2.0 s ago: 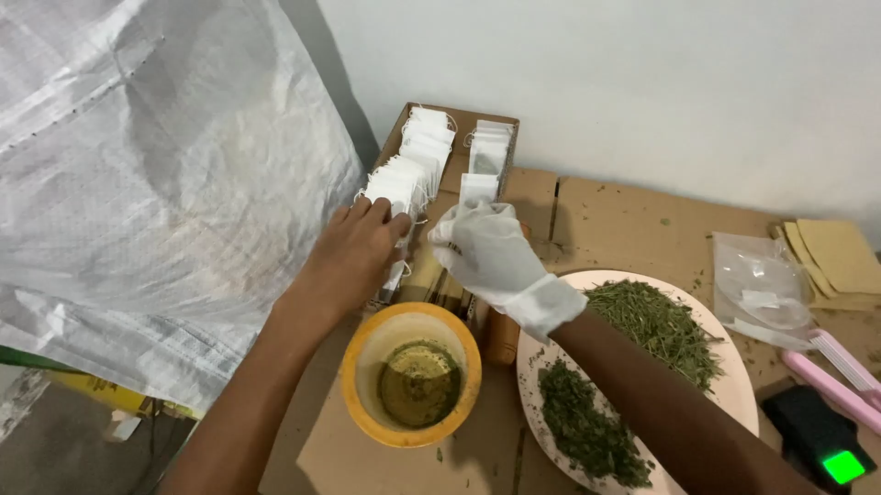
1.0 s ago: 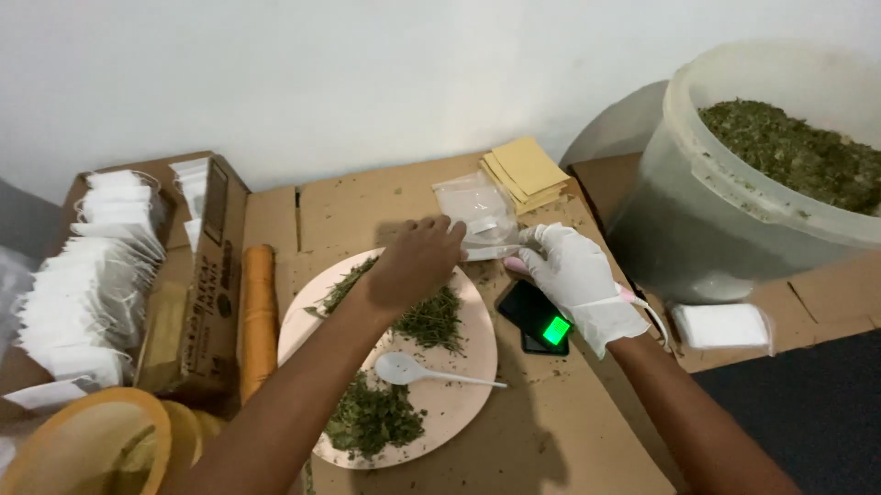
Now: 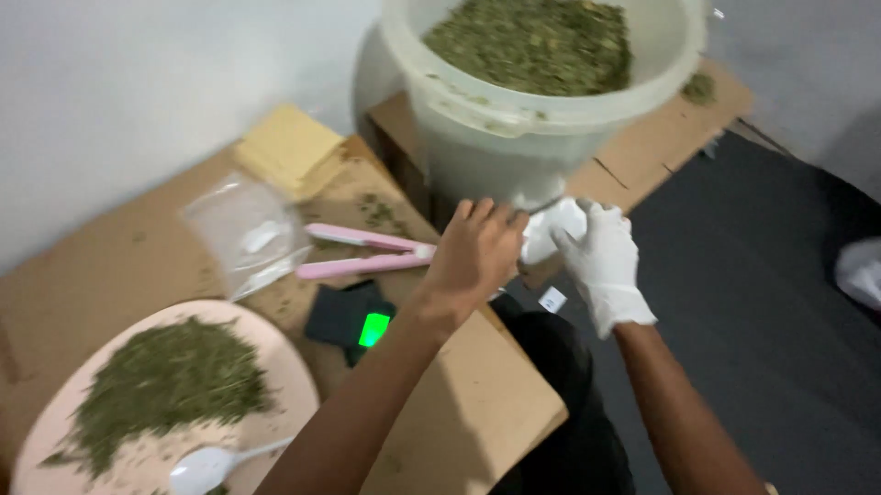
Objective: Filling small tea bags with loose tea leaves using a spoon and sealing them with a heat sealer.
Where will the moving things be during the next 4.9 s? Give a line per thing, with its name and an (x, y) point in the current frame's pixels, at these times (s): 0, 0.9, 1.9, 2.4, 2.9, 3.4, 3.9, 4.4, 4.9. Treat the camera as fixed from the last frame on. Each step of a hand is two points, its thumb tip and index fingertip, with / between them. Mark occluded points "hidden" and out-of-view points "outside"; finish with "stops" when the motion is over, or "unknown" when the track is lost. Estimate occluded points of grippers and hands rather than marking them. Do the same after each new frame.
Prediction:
pack of empty white tea bags: (551, 230) (465, 196) (140, 260) outside (187, 230) (208, 216) (207, 220) (194, 223) (186, 225)
clear plastic bags: (248, 234) (248, 234) (231, 244) (115, 303) (10, 369) stops
left hand: (513, 248)/(519, 226) (468, 243)/(435, 162) (186, 293)/(110, 227) (11, 314)/outside (193, 228)/(180, 186) (273, 232)/(236, 209) (236, 227)/(232, 206) (198, 227)/(204, 220) (229, 254)/(230, 214)
right hand: (553, 230)/(579, 205) (464, 197)/(495, 166) (241, 238)/(272, 212) (52, 270)/(75, 230) (210, 249)/(195, 198) (271, 243)/(271, 232) (263, 250)/(263, 232) (254, 214)/(254, 223) (248, 245)/(253, 231)

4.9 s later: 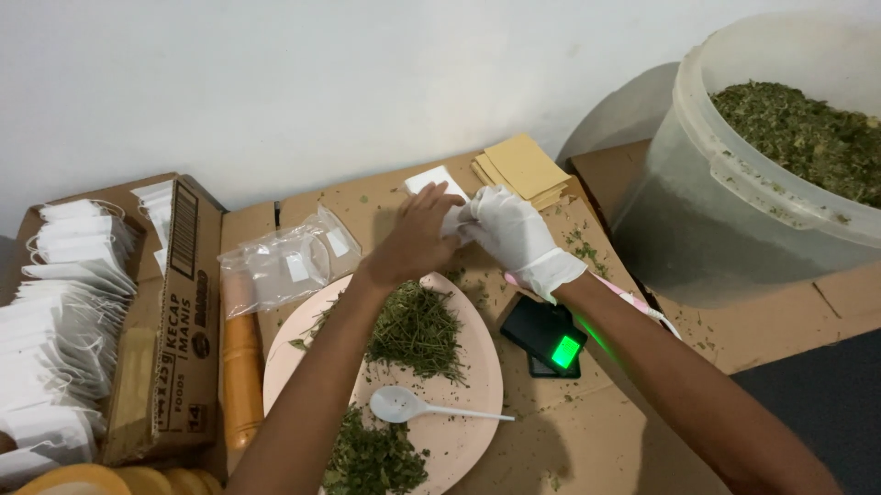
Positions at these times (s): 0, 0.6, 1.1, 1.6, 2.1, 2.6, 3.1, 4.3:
single white tea bag: (454, 220) (466, 225) (468, 221) (476, 240) (389, 327) (403, 346) (402, 359) (400, 365)
left hand: (456, 236)/(467, 205) (465, 228)/(467, 210) (464, 227)/(461, 207) (480, 244)/(475, 267) (409, 343)/(403, 305) (420, 363)/(408, 338) (407, 356)/(403, 341) (403, 358)/(398, 347)
right hand: (461, 234)/(471, 225) (472, 226)/(469, 222) (479, 227)/(477, 213) (493, 226)/(495, 226) (416, 324)/(420, 322) (426, 337)/(423, 347) (421, 342)/(416, 357) (411, 373)/(394, 359)

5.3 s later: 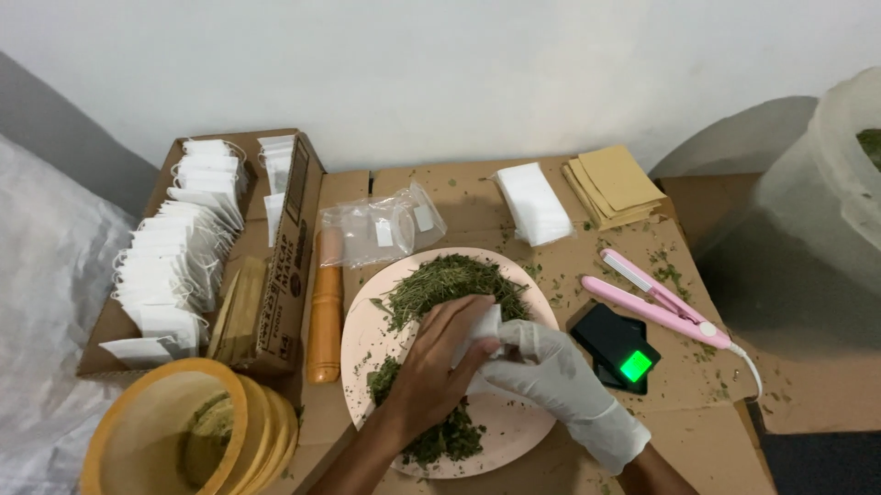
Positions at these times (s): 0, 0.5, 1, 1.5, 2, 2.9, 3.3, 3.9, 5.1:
single white tea bag: (480, 334) (472, 328) (429, 300) (408, 332) (400, 330) (408, 330) (420, 338) stops
white plastic spoon: (485, 386) (485, 386) (491, 387) (497, 388) (482, 353) (471, 339) (510, 317) (492, 309) (460, 330)
left hand: (491, 341)/(491, 299) (464, 329)/(477, 307) (424, 299)/(430, 278) (403, 333)/(413, 309) (391, 332)/(404, 308) (401, 329)/(415, 308) (410, 342)/(425, 315) (422, 346)/(435, 310) (441, 363)/(427, 309)
right hand: (490, 360)/(481, 351) (489, 352)/(476, 318) (497, 402)/(493, 371) (505, 377)/(476, 374) (477, 343)/(475, 338) (465, 324)/(469, 322) (514, 296)/(514, 299) (491, 284)/(490, 291) (439, 328)/(446, 327)

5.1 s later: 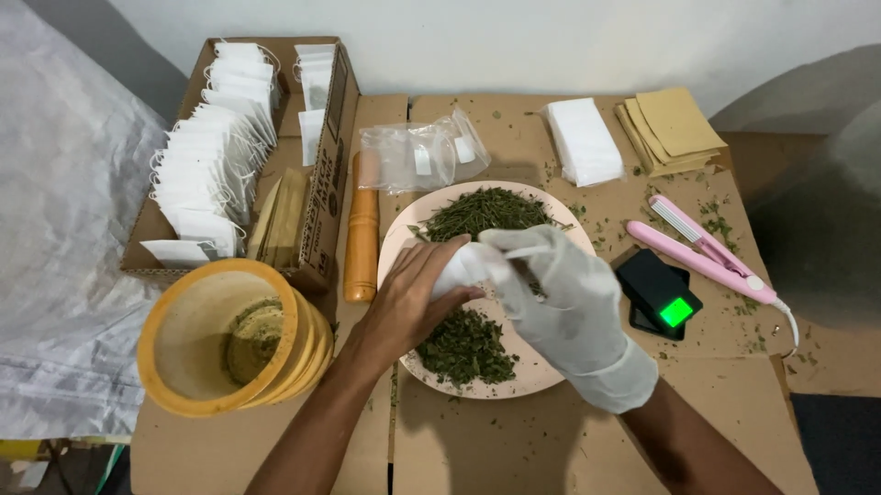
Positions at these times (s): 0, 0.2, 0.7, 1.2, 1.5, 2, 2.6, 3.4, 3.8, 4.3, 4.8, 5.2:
single white tea bag: (461, 269) (453, 265) (440, 259) (441, 263) (444, 267) (451, 274) (451, 277) (451, 281) (446, 281) (441, 272) stops
white plastic spoon: (516, 253) (556, 231) (499, 280) (520, 281) (544, 267) (552, 260) (554, 257) (498, 245) (472, 245) (541, 260) (536, 264) (537, 275)
left hand: (478, 294)/(468, 238) (474, 288)/(462, 237) (460, 274)/(447, 229) (460, 280)/(449, 233) (466, 286)/(458, 237) (472, 298)/(464, 244) (473, 300)/(465, 246) (473, 301)/(469, 251) (470, 296)/(466, 260) (458, 286)/(453, 242) stops
right hand: (488, 252)/(495, 252) (544, 218)/(547, 216) (511, 268)/(500, 273) (527, 260)/(521, 268) (549, 251)/(544, 255) (565, 243)/(555, 246) (568, 237)/(555, 241) (490, 240)/(489, 233) (464, 249)/(459, 250) (544, 249)/(535, 248) (533, 255)/(525, 261) (539, 258)/(533, 255)

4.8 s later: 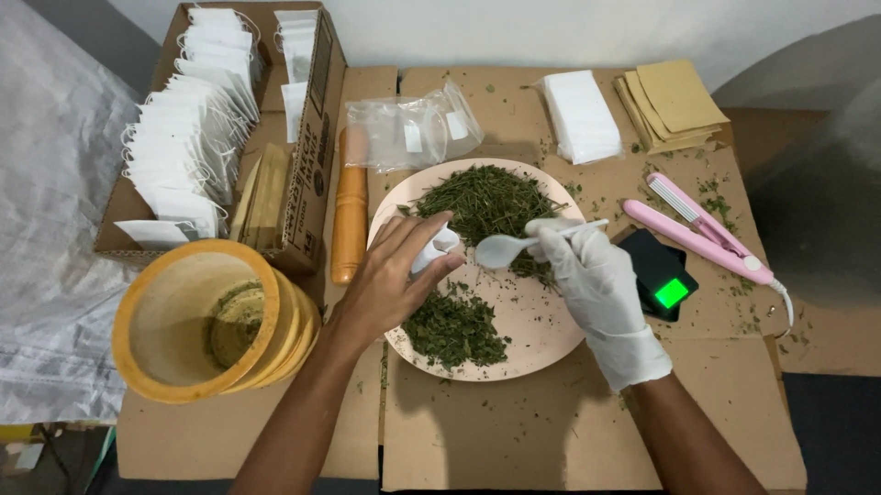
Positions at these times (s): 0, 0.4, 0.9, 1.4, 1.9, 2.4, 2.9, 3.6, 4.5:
single white tea bag: (436, 249) (435, 248) (435, 243) (428, 237) (432, 246) (442, 257) (445, 265) (453, 262) (435, 247)
white plastic spoon: (533, 241) (534, 252) (541, 253) (537, 283) (537, 270) (558, 234) (538, 235) (498, 255) (512, 287)
left hand: (454, 263)/(449, 218) (451, 261)/(447, 218) (453, 253)/(447, 212) (447, 249)/(437, 207) (456, 262)/(445, 214) (466, 283)/(458, 231) (471, 291)/(464, 235) (471, 283)/(471, 237) (459, 267)/(445, 215)
right hand: (530, 232)/(521, 238) (536, 234)/(530, 232) (529, 250)/(535, 247) (544, 261)/(535, 276) (549, 249)/(534, 260) (575, 215)/(562, 220) (554, 212)/(537, 215) (479, 259)/(486, 247) (522, 264)/(512, 278)

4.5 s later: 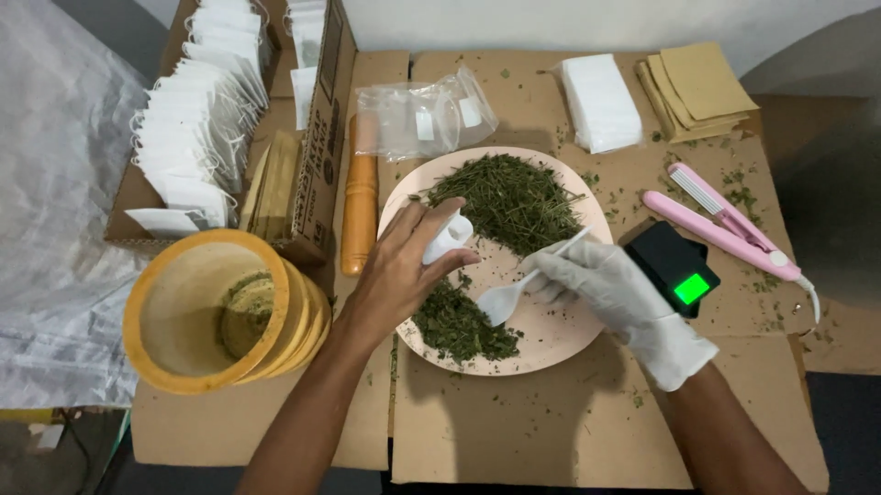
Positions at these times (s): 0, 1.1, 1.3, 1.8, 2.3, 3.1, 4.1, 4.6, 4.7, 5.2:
single white tea bag: (449, 238) (459, 249) (459, 249) (463, 252) (455, 252) (449, 245) stops
white plastic spoon: (527, 279) (563, 249) (568, 248) (571, 224) (471, 235) (528, 270) (535, 269) (559, 257) (561, 263) (513, 283)
left hand: (474, 259)/(460, 205) (482, 287)/(472, 219) (480, 286)/(470, 220) (482, 291)/(477, 225) (477, 283)/(467, 231) (470, 270)/(461, 217) (471, 271)/(461, 215) (471, 271)/(462, 218) (470, 271)/(466, 218) (470, 270)/(458, 217)
right hand: (538, 256)/(527, 270) (583, 226)/(566, 229) (590, 225)/(572, 231) (586, 199)/(573, 203) (478, 238)/(475, 222) (533, 254)/(527, 254) (536, 261)/(531, 253) (565, 243)/(557, 254) (564, 244)/(557, 259) (525, 262)/(517, 275)

